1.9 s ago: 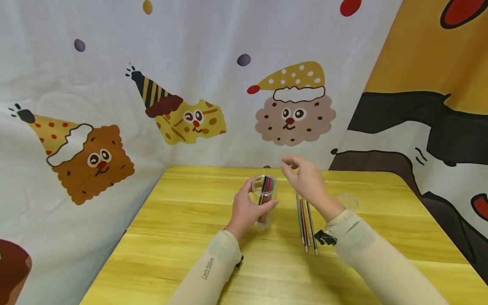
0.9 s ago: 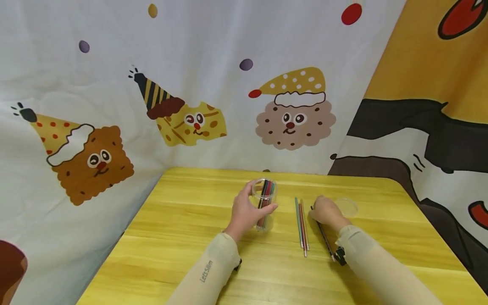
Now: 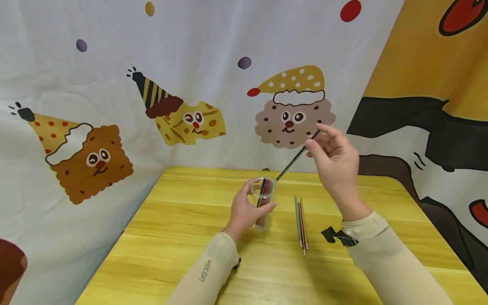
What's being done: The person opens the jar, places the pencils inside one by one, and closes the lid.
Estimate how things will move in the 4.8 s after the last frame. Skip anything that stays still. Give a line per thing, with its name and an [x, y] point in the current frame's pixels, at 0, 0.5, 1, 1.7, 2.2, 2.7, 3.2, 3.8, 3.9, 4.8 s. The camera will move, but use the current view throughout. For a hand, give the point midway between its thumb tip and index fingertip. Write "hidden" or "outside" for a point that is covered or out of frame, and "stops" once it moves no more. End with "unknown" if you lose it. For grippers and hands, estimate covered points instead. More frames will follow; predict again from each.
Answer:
black pencil: [298, 155] [266, 197] [260, 198] hidden hidden hidden hidden hidden hidden hidden
yellow pencil: [304, 224] [304, 224] [304, 224] [304, 224] [304, 224] [304, 224] [310, 224] [320, 215] [316, 201] [265, 196]
right hand: [312, 135] [269, 174] [264, 186] [282, 175] [307, 205] [309, 205] [310, 205] [314, 195] [311, 177] [270, 177]

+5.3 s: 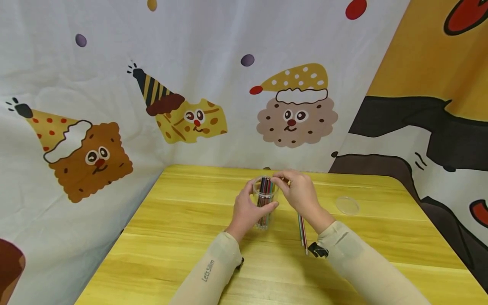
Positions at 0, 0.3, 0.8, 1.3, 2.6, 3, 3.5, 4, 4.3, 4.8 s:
red pencil: [303, 227] [303, 227] [303, 227] [303, 227] [287, 159] [267, 196] [264, 198] hidden hidden hidden
right hand: [273, 179] [271, 179] [288, 175] [304, 209] [298, 138] [268, 174] [265, 181] [267, 175] [271, 176] [274, 176]

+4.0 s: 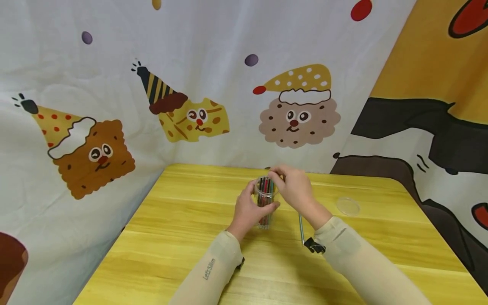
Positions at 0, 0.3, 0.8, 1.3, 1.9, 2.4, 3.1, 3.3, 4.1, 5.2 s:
green pencil: [301, 221] [301, 221] [301, 221] [301, 221] [301, 221] [294, 206] [278, 172] [271, 200] [269, 202] hidden
right hand: [269, 175] [273, 176] [276, 176] [272, 181] [302, 198] unknown

